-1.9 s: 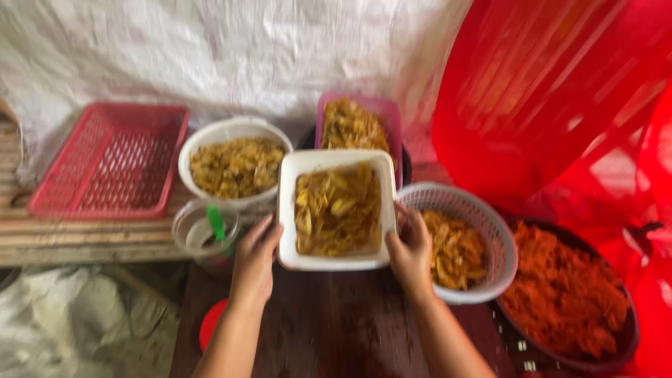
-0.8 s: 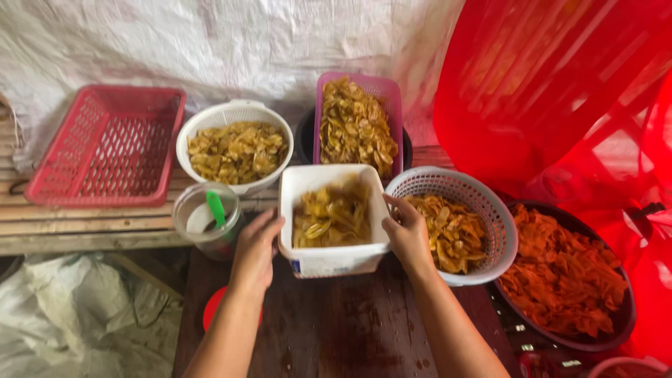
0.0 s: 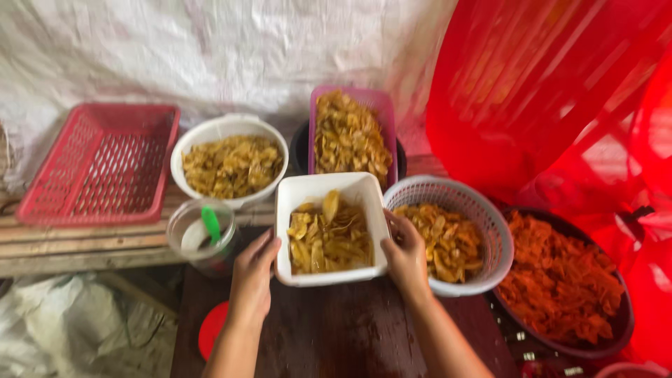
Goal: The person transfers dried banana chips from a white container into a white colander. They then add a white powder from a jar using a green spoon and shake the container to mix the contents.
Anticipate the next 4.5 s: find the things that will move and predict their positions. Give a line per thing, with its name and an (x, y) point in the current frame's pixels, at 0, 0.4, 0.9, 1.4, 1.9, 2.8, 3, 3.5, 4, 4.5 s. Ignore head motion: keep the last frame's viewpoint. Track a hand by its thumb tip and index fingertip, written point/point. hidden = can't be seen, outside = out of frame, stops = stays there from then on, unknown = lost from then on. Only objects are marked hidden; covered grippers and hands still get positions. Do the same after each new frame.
white square plastic container of banana chips: (331, 229) (332, 217) (329, 215) (332, 212) (332, 213) (334, 235) (334, 238) (330, 233) (331, 233) (332, 228)

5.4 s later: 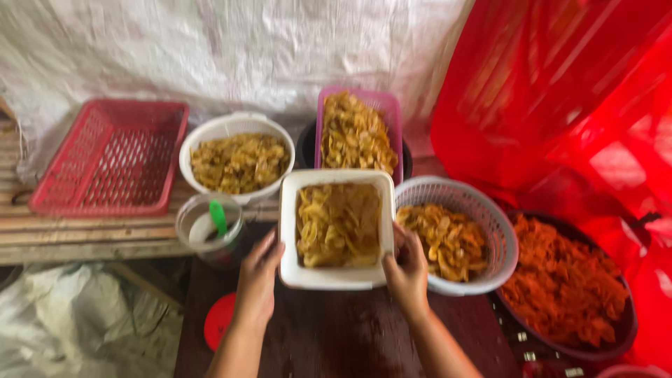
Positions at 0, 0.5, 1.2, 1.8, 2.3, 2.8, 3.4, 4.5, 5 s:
white square plastic container of banana chips: (337, 229) (332, 232) (329, 240) (333, 223) (329, 221) (334, 219) (334, 237) stops

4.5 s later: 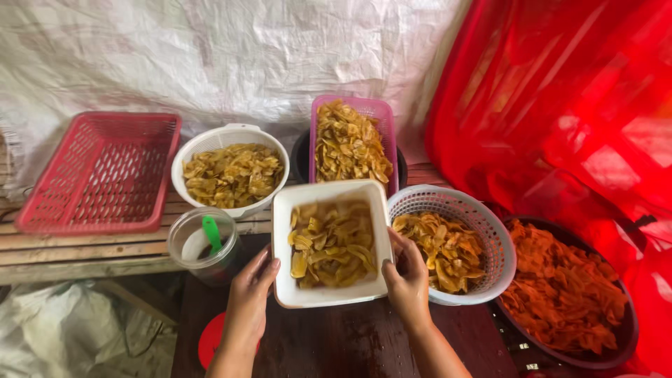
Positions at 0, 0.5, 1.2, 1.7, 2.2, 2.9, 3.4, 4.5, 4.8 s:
white square plastic container of banana chips: (332, 244) (336, 241) (334, 242) (334, 244) (334, 228) (341, 237) (341, 241) (340, 239) (335, 237)
left hand: (277, 248)/(275, 234) (282, 246)/(281, 232) (282, 256)/(281, 241) (283, 261)/(284, 246) (280, 259)/(279, 243) (284, 248)/(282, 232) (285, 251)/(283, 234) (283, 260)/(281, 242) (282, 260)/(282, 243)
right hand: (386, 248)/(388, 219) (389, 250)/(392, 219) (387, 257)/(388, 224) (387, 266)/(388, 233) (390, 262)/(392, 230) (393, 251)/(399, 221) (393, 255)/(398, 223) (392, 261)/(396, 229) (389, 266)/(393, 234)

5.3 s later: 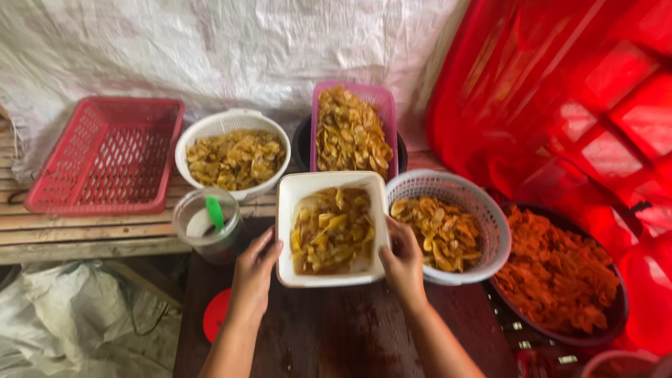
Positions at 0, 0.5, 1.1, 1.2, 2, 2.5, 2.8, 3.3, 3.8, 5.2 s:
white square plastic container of banana chips: (332, 229) (329, 236) (325, 246) (330, 250) (331, 243) (328, 243) (329, 245) (330, 247) (329, 243) (331, 241)

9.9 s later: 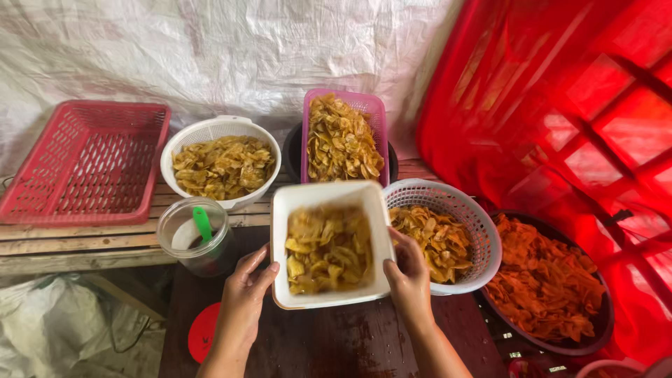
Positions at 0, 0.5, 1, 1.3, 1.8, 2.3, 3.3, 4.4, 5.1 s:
white square plastic container of banana chips: (332, 244) (328, 244) (326, 249) (327, 249) (327, 248) (330, 239) (326, 242) (326, 243) (327, 227)

